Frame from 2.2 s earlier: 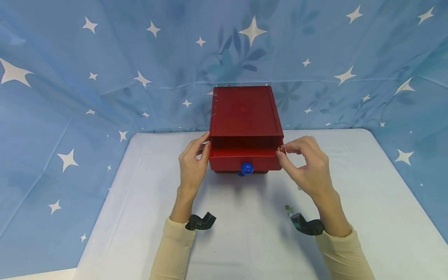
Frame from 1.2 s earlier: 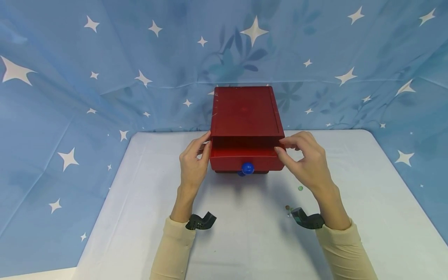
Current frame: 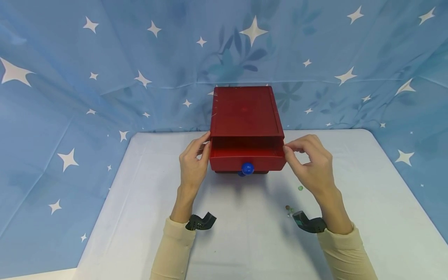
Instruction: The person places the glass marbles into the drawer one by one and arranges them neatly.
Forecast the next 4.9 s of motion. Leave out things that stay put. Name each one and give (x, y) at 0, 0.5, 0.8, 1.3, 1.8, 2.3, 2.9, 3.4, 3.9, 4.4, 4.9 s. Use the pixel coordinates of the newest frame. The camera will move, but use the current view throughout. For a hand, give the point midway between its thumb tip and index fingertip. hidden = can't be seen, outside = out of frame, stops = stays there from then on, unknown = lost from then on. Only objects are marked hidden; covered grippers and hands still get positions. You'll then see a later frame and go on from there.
right hand: (291, 148) (293, 151) (295, 154) (295, 157) (295, 159) (298, 162) (303, 164) (307, 167) (320, 166) (323, 169) (319, 178)

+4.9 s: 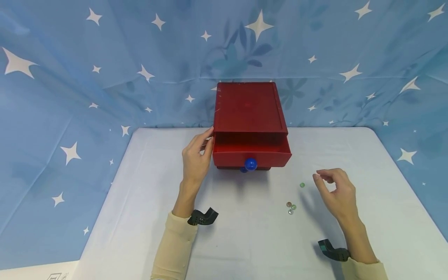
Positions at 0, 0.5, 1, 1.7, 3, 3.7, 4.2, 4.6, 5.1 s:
right hand: (322, 175) (317, 181) (313, 184) (309, 186) (308, 187) (309, 186) stops

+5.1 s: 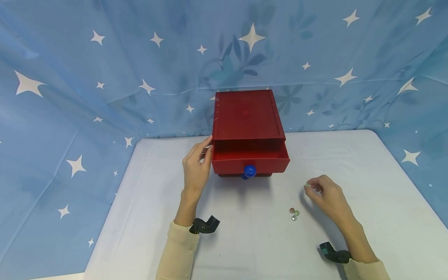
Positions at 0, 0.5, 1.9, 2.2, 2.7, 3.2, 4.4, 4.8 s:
green glass marble: (308, 186) (308, 184) (309, 180) (309, 178) (310, 175) (309, 173) (301, 166) (297, 163)
right hand: (312, 187) (312, 187) (313, 182) (313, 180) (314, 176) (313, 174) (307, 167) (303, 165)

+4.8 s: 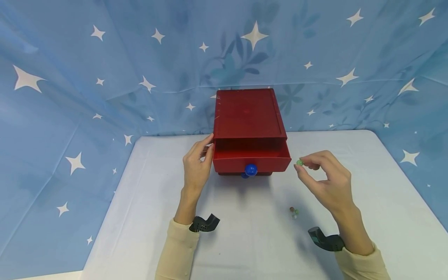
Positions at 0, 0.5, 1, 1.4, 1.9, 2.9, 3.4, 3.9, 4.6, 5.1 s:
green glass marble: (300, 163) (295, 158) (285, 151) (281, 147) hidden hidden hidden hidden hidden hidden
right hand: (305, 165) (300, 160) (289, 153) (286, 150) (285, 149) (289, 147) (294, 149) (297, 153) (299, 160) (301, 165)

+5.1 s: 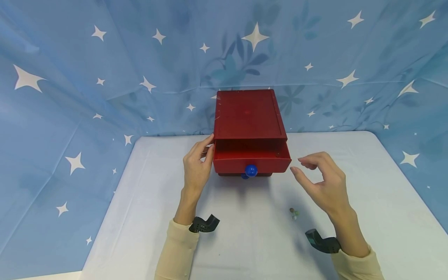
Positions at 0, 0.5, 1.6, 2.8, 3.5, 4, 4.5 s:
right hand: (301, 166) (302, 169) (301, 176) (302, 184) (301, 192) (300, 196) (298, 200)

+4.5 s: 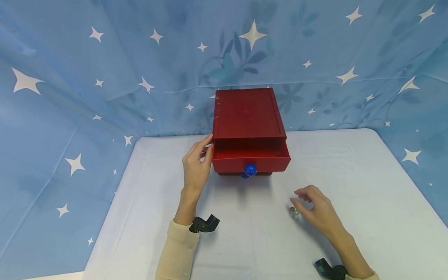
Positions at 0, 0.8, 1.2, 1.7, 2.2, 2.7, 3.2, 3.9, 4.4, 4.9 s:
right hand: (299, 199) (297, 205) (296, 206) (295, 208) (295, 210) (295, 210) (295, 210) (295, 208) (296, 205) (297, 203)

